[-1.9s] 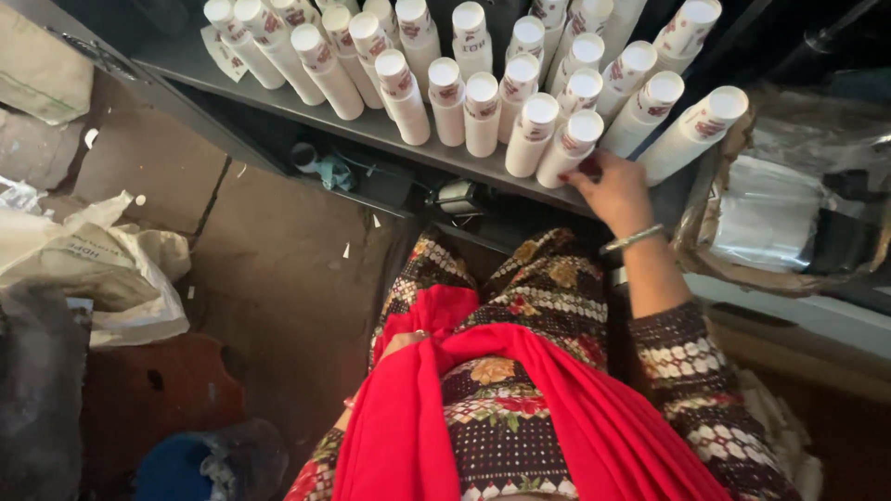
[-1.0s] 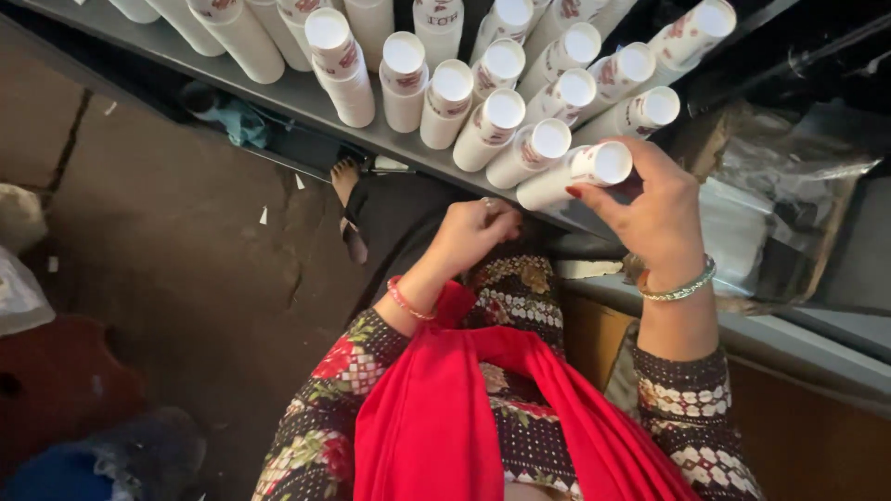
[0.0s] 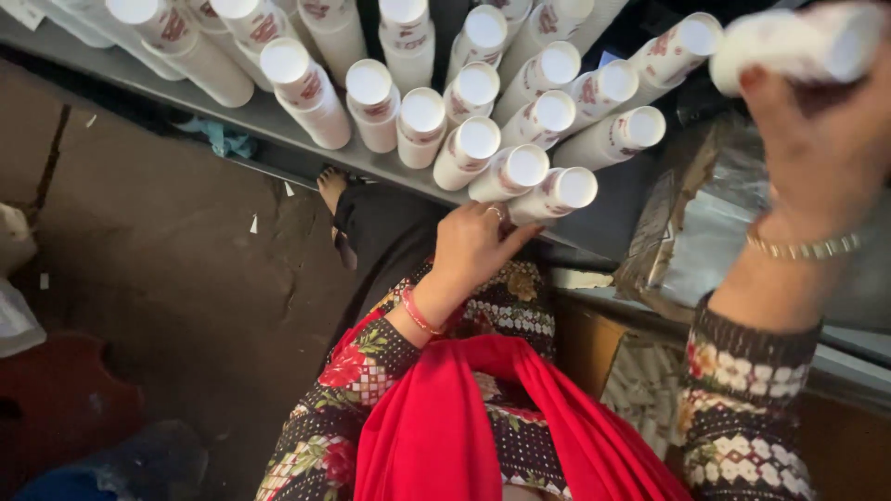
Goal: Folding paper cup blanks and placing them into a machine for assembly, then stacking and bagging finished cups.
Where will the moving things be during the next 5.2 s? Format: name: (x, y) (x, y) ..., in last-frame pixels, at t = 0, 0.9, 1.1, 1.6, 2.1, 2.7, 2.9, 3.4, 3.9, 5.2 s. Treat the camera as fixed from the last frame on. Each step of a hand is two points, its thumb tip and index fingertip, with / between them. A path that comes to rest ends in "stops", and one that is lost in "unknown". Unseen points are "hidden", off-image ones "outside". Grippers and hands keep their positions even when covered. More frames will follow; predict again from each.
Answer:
white paper cup stack: (553, 196) (577, 175) stops
white paper cup stack: (668, 58) (636, 219) (635, 231) (537, 189) (528, 176) (505, 179) stops
white paper cup stack: (306, 95) (306, 95) (306, 95) (306, 95) (306, 95) (306, 95) (246, 143) (309, 207) (529, 235) (543, 211)
short white paper cup stack: hidden hidden hidden hidden hidden (462, 249) (464, 262) (507, 233) (500, 262) (614, 271)
left hand: (540, 227)/(506, 233) (575, 248)/(544, 225) (587, 251)/(575, 218) (496, 228)/(475, 211) (487, 210)/(482, 223) (439, 201)/(427, 212) (329, 162)/(301, 157) (375, 209)/(341, 192) (530, 250)/(506, 225) (509, 265)/(486, 275)
right hand: (755, 104)/(800, 60) (652, 242)/(666, 195) (630, 266)/(646, 212) (523, 215)/(547, 164) (500, 204)/(524, 150) (545, 223)/(581, 161) (523, 250)/(535, 209) (528, 222)/(556, 187) (545, 250)/(569, 197) (597, 246)/(640, 207)

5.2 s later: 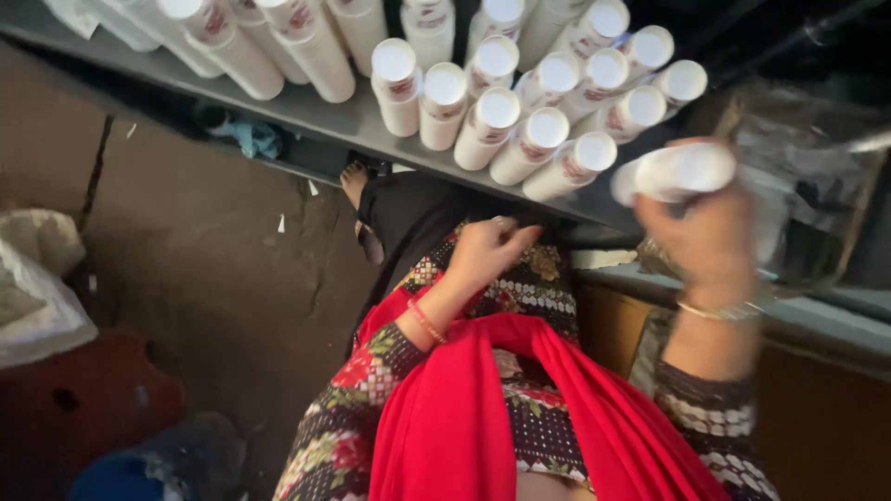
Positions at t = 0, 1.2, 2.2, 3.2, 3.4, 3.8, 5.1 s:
white paper cup stack: (571, 167) (564, 228) (604, 230) (620, 235) (621, 237) (634, 238) (658, 235)
short white paper cup stack: (675, 174) (647, 180) stops
left hand: (537, 231)/(513, 246) (557, 261)/(537, 218) (559, 267)/(551, 215) (566, 275)/(554, 218) (567, 272)/(555, 216) (569, 275)/(561, 220) (569, 270)/(554, 214)
right hand: (629, 195)/(670, 150) (579, 249)/(577, 201) (618, 251)/(618, 205) (606, 263)/(624, 207) (613, 265)/(628, 205) (617, 275)/(632, 204) (613, 269)/(636, 205)

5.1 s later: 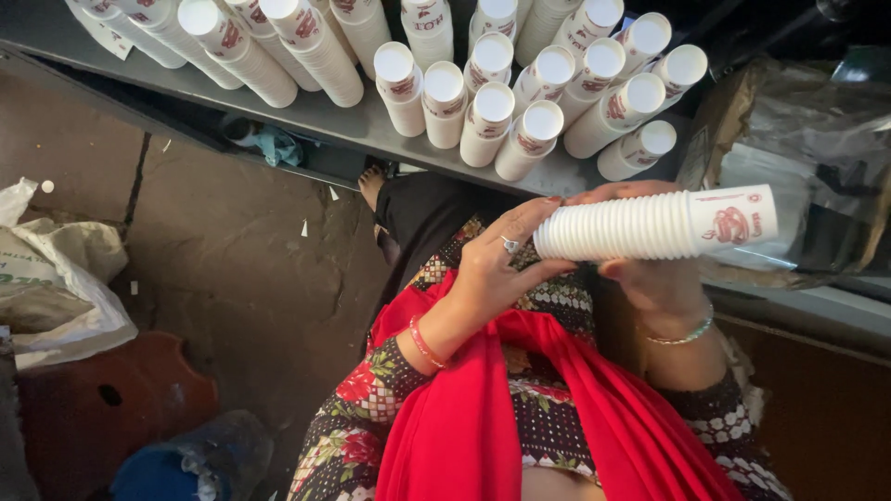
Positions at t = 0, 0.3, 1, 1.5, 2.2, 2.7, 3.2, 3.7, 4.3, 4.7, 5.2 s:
white paper cup stack: (529, 141) (513, 151) (542, 115) stops
white paper cup stack: (651, 225) (578, 195) (559, 185) (528, 182) (501, 166) stops
short white paper cup stack: (636, 150) (636, 150) (636, 150) (636, 150) (559, 193) (569, 202) (571, 210) (528, 172) (553, 183) (619, 208) (624, 206)
white paper cup stack: (316, 52) (316, 52) (316, 52) (316, 52) (258, 76) (311, 120) (551, 215) (500, 191) (520, 194) (546, 190) (546, 190)
left hand: (568, 262)/(552, 203) (511, 195)/(504, 186) (513, 211)/(512, 215) (466, 177)/(467, 164) (293, 105)/(277, 105) (360, 152)/(322, 145) (562, 235)/(532, 213) (510, 217)/(505, 224) (530, 215)/(525, 237) (508, 238)/(482, 250) (480, 249)/(464, 263)
right hand: (608, 262)/(637, 195) (554, 224)/(571, 187) (547, 215)/(558, 181) (536, 217)/(542, 187) (583, 192)/(616, 166) (567, 217)/(595, 179) (564, 240)/(593, 184) (528, 209)/(541, 150) (530, 220)/(546, 166) (588, 230)/(621, 186) (798, 203)/(801, 188)

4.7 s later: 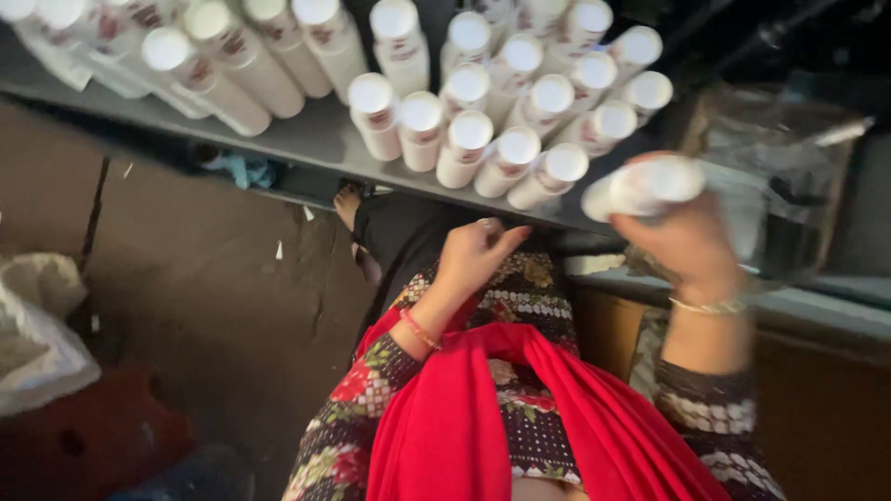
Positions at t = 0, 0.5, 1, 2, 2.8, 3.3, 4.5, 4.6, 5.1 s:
white paper cup stack: (547, 177) (547, 177) (547, 177) (547, 177) (547, 177) (547, 177) (536, 317) (549, 307) (674, 380)
clear plastic sleeve bag: hidden (775, 166) (827, 161) (581, 266) (643, 317) (620, 315) (542, 309) (559, 303) (678, 378)
left hand: (525, 230)/(497, 245) (497, 244)/(481, 260) (528, 250)/(519, 258) (579, 255)/(581, 251) (561, 269)/(581, 254) (555, 276)/(547, 288) (537, 202)/(544, 200) (552, 259)/(564, 237) (555, 278)/(551, 274)
right hand: (609, 213)/(637, 168) (788, 173)/(788, 159) (886, 160)/outside (591, 283)/(583, 273) (631, 242)/(605, 231) (581, 276)/(586, 276) (542, 262)/(542, 249) (588, 248)/(602, 238) (663, 330)/(667, 325)

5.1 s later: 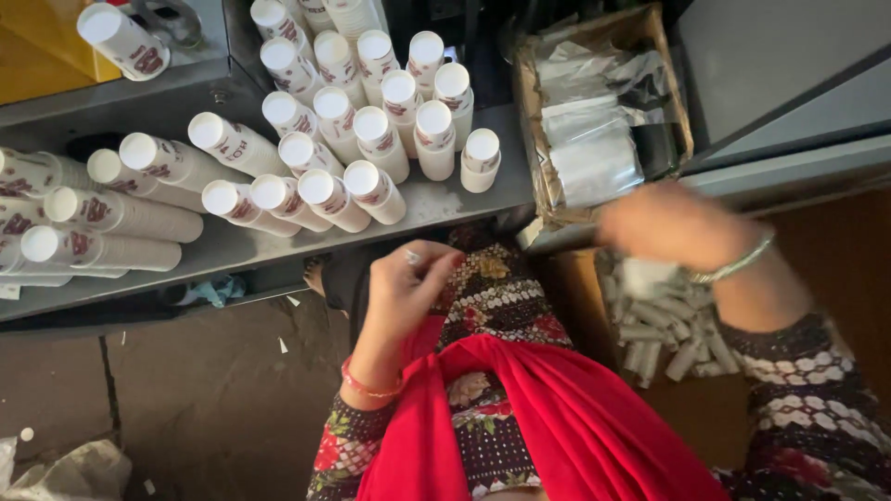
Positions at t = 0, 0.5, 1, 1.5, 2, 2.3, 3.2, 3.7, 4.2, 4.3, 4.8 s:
white paper cup stack: (434, 139) (434, 139) (434, 139) (434, 139) (409, 139) (376, 192) (354, 188) (354, 188) (435, 260) (419, 299) (464, 332)
clear plastic sleeve bag: hidden (623, 39) (495, 260) (465, 222) (481, 280) (481, 270) (540, 301) (485, 156) (462, 260) (446, 295) (475, 322)
left hand: (456, 260)/(455, 258) (433, 268)/(434, 270) (470, 259)/(471, 245) (426, 235)/(427, 229) (455, 256)/(446, 266) (459, 274)/(452, 265) (441, 252)/(438, 264) (395, 180)/(402, 174) (418, 224)/(417, 217) (408, 214)/(407, 205) (500, 284)/(483, 269)
right hand: (609, 234)/(612, 227) (646, 46)/(654, 46) (499, 221)/(491, 220) (495, 190)/(498, 187) (425, 125)/(440, 105) (404, 182)/(414, 157) (432, 238)/(433, 233) (424, 117)/(420, 119) (422, 205)/(423, 199) (416, 221)/(415, 217) (495, 303)/(506, 278)

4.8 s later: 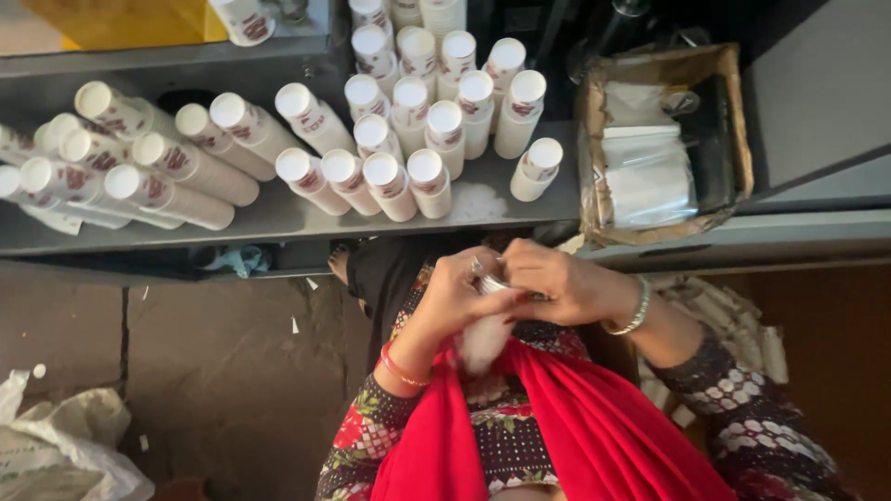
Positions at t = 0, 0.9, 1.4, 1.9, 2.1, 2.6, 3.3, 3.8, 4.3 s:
white paper cup stack: (519, 114) (519, 114) (519, 114) (477, 167) stops
clear plastic sleeve bag: hidden (575, 208) (502, 266) (511, 267) (505, 251) (524, 233) (584, 264) (571, 297) (534, 188)
left hand: (516, 294)/(501, 277) (477, 237)/(486, 240) (480, 257)/(481, 253) (494, 282)/(484, 280) (500, 285)/(493, 278) (517, 272)/(520, 257) (485, 252)/(490, 224) (504, 266)/(501, 278) (470, 196)/(474, 188)
right hand: (512, 309)/(527, 287) (608, 211)/(610, 209) (524, 254)/(524, 247) (483, 163)/(498, 139) (473, 187)/(480, 161) (525, 189)/(521, 190) (510, 253)/(499, 233) (504, 249)/(510, 247) (506, 141)/(509, 138)

